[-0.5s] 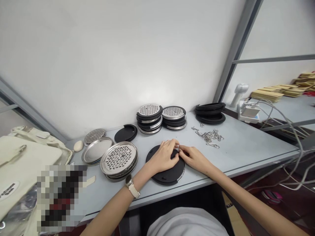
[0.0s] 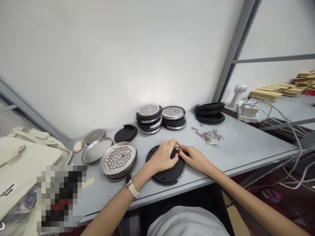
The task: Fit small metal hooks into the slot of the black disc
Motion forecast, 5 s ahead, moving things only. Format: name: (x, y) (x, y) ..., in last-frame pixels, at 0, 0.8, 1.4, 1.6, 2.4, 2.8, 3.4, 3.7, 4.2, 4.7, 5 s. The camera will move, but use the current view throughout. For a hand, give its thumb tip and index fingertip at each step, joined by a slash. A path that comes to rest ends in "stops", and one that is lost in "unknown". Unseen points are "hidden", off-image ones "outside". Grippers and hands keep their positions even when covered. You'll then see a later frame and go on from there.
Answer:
left hand: (177, 154)/(181, 148) (176, 154)/(181, 147) (176, 154)/(180, 147) (176, 153)/(179, 148) (173, 151)/(172, 151) (172, 152)/(173, 151) (172, 152)/(172, 152) (172, 152)/(172, 151) (172, 152)/(172, 151) (171, 151)/(171, 151) (172, 150)/(173, 148)

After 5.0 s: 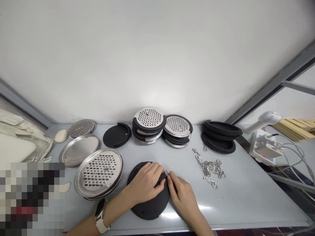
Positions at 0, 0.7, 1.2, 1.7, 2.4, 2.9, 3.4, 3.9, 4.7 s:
left hand: (161, 179)/(164, 176) (163, 180)/(169, 172) (163, 179)/(169, 171) (164, 179)/(171, 169) (163, 180)/(172, 169) (162, 180)/(171, 168) (162, 181)/(168, 164) (162, 181)/(170, 166) (163, 181)/(171, 167)

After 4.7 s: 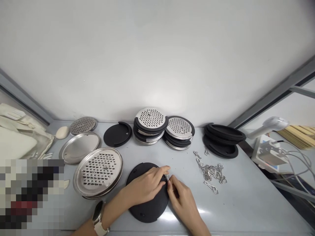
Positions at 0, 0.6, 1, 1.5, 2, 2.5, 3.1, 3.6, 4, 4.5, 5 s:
black plastic disc with slot: (147, 191) (145, 192) (145, 193) (144, 195) (144, 197) (144, 200) (143, 203) stops
small metal hook: (167, 178) (166, 178) (166, 178) (165, 179) (164, 178) (164, 179) (164, 183) stops
left hand: (162, 183)/(171, 170) (162, 183)/(168, 168) (159, 187)/(169, 172) (159, 188)/(169, 178) (159, 187)/(168, 179) (159, 190)/(169, 181) (158, 193)/(169, 186) (159, 193)/(171, 186) (159, 193)/(171, 185) (159, 193)/(171, 186) (159, 193)/(169, 188)
right hand: (168, 183)/(171, 192) (168, 183)/(170, 191) (168, 183)/(171, 191) (168, 184)/(169, 192) (168, 183)/(165, 185) (167, 185)/(166, 189) (167, 187)/(169, 196) (165, 189)/(166, 195) (165, 189)/(168, 196) (165, 190)/(167, 196) (167, 187)/(166, 186)

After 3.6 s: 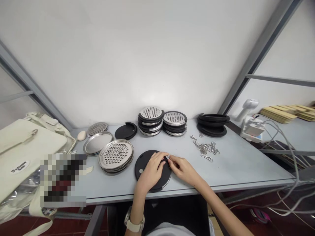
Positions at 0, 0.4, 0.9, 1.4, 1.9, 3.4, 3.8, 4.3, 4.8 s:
left hand: (164, 162)/(172, 155) (164, 162)/(172, 154) (164, 162)/(172, 154) (164, 162)/(171, 156) (165, 162)/(171, 157) (166, 162)/(169, 165) (164, 163)/(166, 159) (163, 162)/(166, 158) (164, 164)/(169, 155)
right hand: (169, 161)/(171, 167) (169, 162)/(172, 167) (169, 161)/(171, 166) (170, 158)/(169, 159) (171, 157)/(169, 159) (169, 162)/(171, 166) stops

